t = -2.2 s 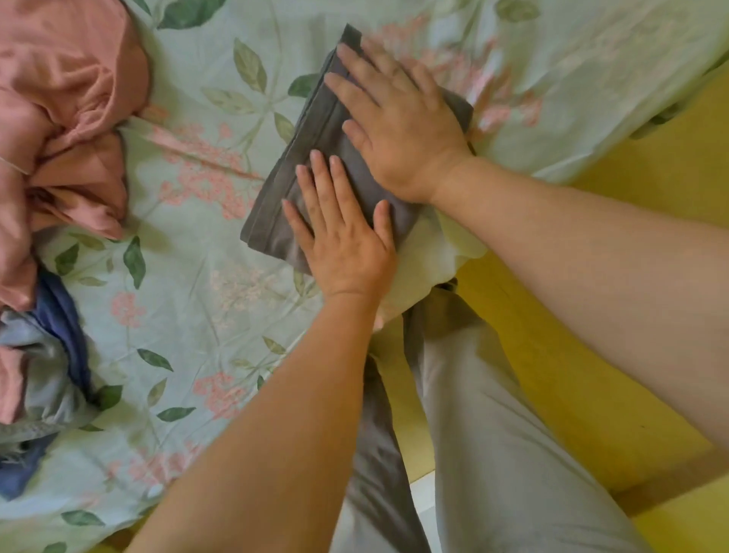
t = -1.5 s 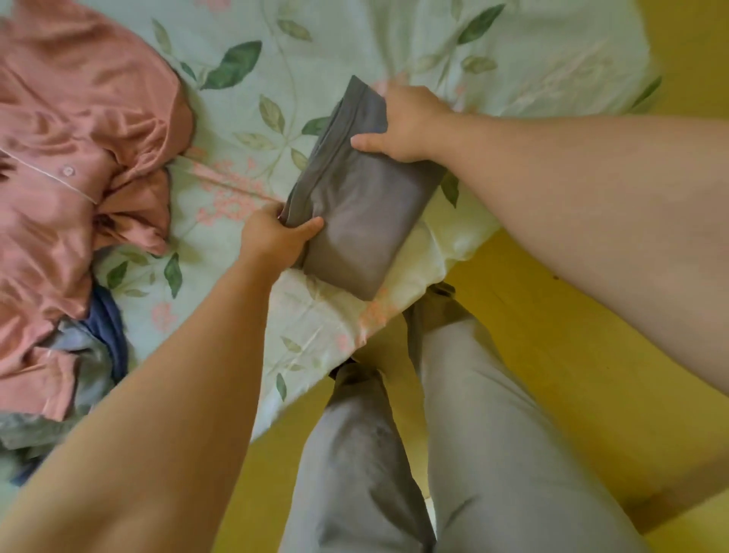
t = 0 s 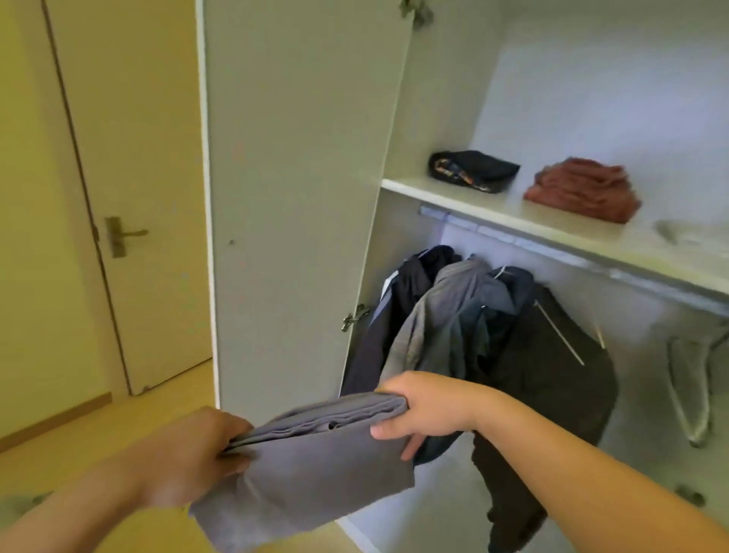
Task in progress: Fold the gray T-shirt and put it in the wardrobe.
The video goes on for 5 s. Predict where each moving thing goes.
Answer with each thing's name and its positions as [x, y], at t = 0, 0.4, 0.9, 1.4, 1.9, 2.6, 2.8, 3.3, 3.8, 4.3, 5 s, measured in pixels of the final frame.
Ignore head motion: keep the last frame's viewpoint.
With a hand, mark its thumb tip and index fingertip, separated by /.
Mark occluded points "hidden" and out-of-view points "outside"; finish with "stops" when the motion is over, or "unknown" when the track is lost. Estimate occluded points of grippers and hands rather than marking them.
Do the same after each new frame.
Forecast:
gray T-shirt: [310, 468] [518, 385] [693, 193] outside outside outside outside outside outside outside hidden
left hand: [245, 457]/[229, 458] [411, 324]/[388, 332] [588, 147]/[577, 149] [677, 232]/[681, 240] [708, 250]/[707, 238] [691, 228]/[671, 234] [690, 224]/[672, 243] [694, 234]/[679, 232] [715, 248]/outside [571, 325]/[560, 339] outside
right hand: [371, 428]/[364, 417] [564, 338]/[536, 311] outside outside outside outside outside outside outside [613, 320]/[612, 346] outside

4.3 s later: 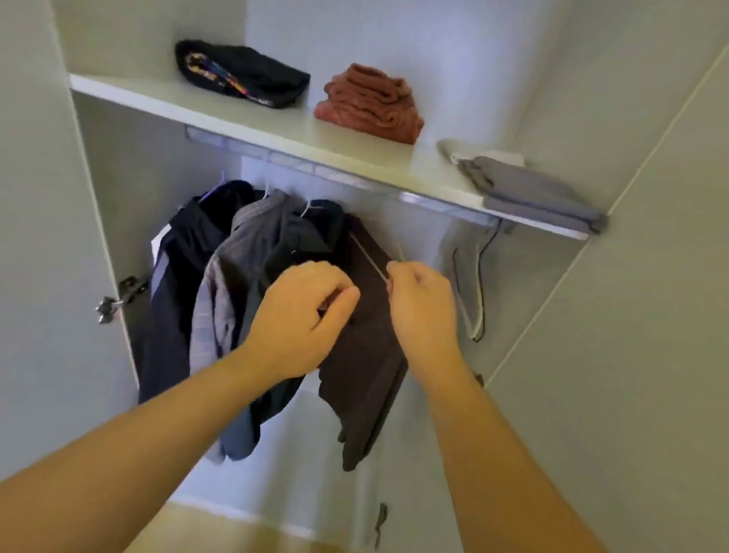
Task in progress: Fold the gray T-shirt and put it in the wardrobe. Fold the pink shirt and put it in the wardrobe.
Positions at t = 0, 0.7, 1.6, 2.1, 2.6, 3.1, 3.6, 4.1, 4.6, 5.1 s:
right hand: [395, 266]/[396, 297] outside unknown

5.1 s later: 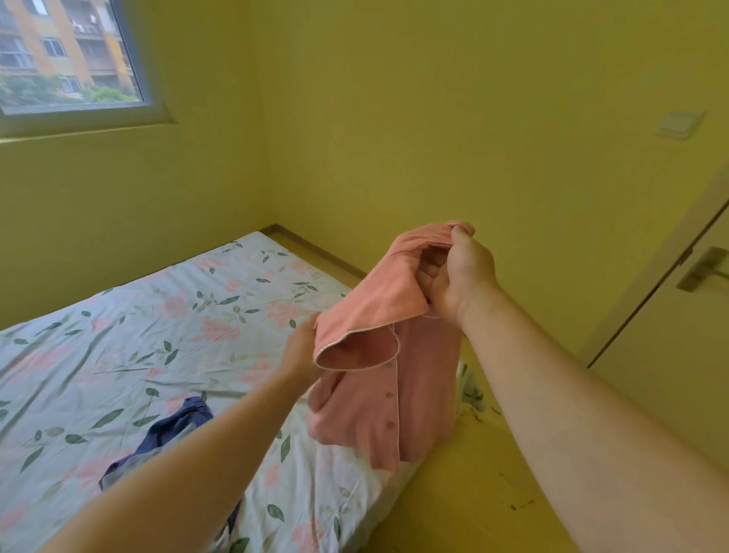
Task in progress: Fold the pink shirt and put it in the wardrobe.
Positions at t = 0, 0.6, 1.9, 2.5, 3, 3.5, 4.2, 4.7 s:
pink button-up shirt: [387, 365] [369, 353] [333, 444] [360, 387] [354, 394] [356, 391] [363, 379] [368, 373]
left hand: [339, 333]/[339, 324] [285, 249]/[299, 261] unknown
right hand: [453, 230]/[425, 236] [467, 279]/[451, 268] [398, 365]/[404, 381] [382, 327]/[390, 336] [370, 327]/[377, 335] [397, 349]/[389, 344] [392, 356]/[390, 353] [395, 350]/[392, 345]

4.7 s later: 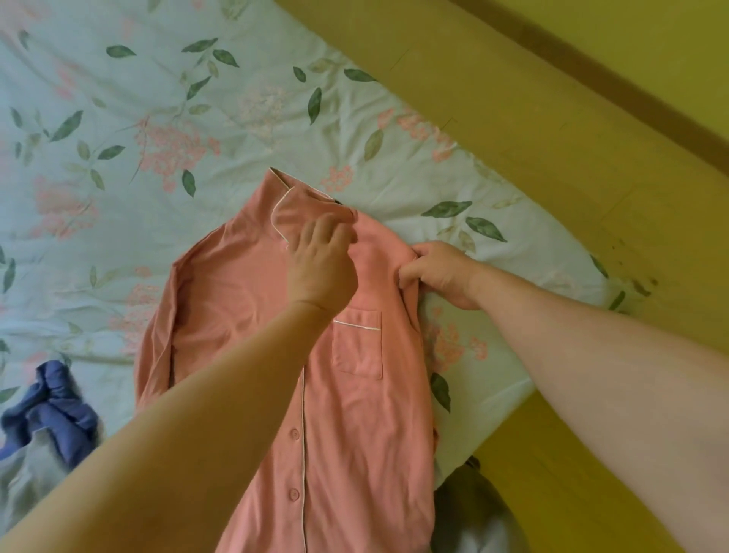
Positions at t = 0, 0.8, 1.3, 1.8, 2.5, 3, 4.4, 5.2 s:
pink button-up shirt: [313, 382] [341, 377] [349, 384] [297, 379] [285, 393] [299, 381] [339, 373] [313, 377]
left hand: [339, 255]/[349, 236] [378, 268]/[344, 235] [406, 275]/[352, 242] [330, 342]/[361, 357] [247, 341]/[279, 342] [253, 318]/[252, 315] [434, 209]/[420, 214] [327, 296]/[325, 287]
right hand: [402, 290]/[396, 277] [554, 328]/[575, 327] [553, 325]/[565, 323] [350, 306]/[347, 311] [253, 335]/[255, 331] [435, 358]/[437, 330] [446, 341]/[452, 339] [397, 321]/[405, 303]

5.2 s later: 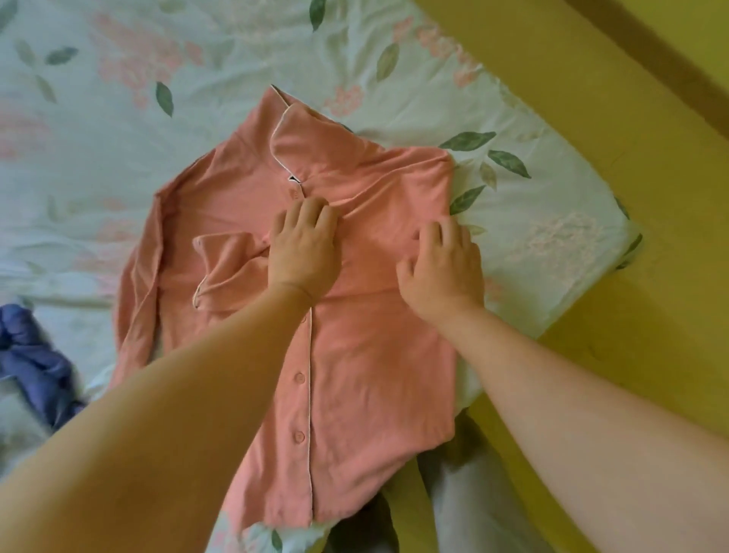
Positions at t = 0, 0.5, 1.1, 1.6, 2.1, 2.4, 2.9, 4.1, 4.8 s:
pink button-up shirt: [319, 319] [303, 322] [296, 325] [291, 326] [299, 321] [261, 349] [304, 328] stops
left hand: [332, 234]/[329, 224] [180, 248]/[168, 241] [194, 246]/[160, 234] [192, 291]/[183, 266] [109, 365]/[109, 388] [115, 351]/[164, 335] [205, 323]/[208, 315] [196, 305]/[171, 287] [185, 271]/[175, 267]
right hand: [411, 260]/[419, 241] [386, 214]/[389, 167] [290, 284]/[286, 225] [299, 292]/[278, 253] [201, 387]/[201, 380] [246, 319]/[199, 346] [372, 285]/[330, 303] [446, 230]/[442, 239] [431, 274]/[443, 277]

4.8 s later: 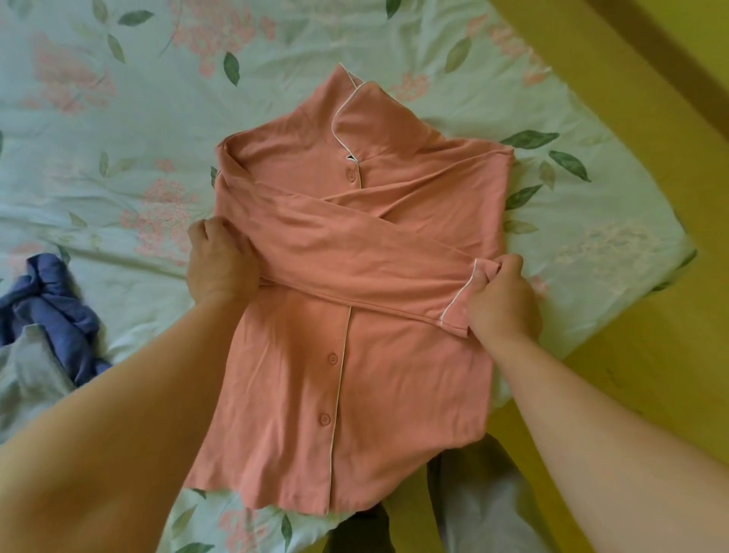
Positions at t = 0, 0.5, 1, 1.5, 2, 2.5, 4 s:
pink button-up shirt: [351, 302] [350, 305] [353, 294] [357, 282] [356, 284] [349, 284] [345, 281]
left hand: [236, 234]/[224, 230] [253, 156]/[244, 131] [362, 56]/[336, 79] [306, 68]/[315, 75] [308, 67]/[322, 64] [248, 169]/[242, 137] [225, 209]/[208, 195]
right hand: [485, 264]/[496, 270] [464, 176]/[478, 136] [393, 83]/[396, 100] [412, 45]/[409, 49] [408, 46]/[406, 43] [408, 178]/[452, 133] [459, 218]/[495, 183]

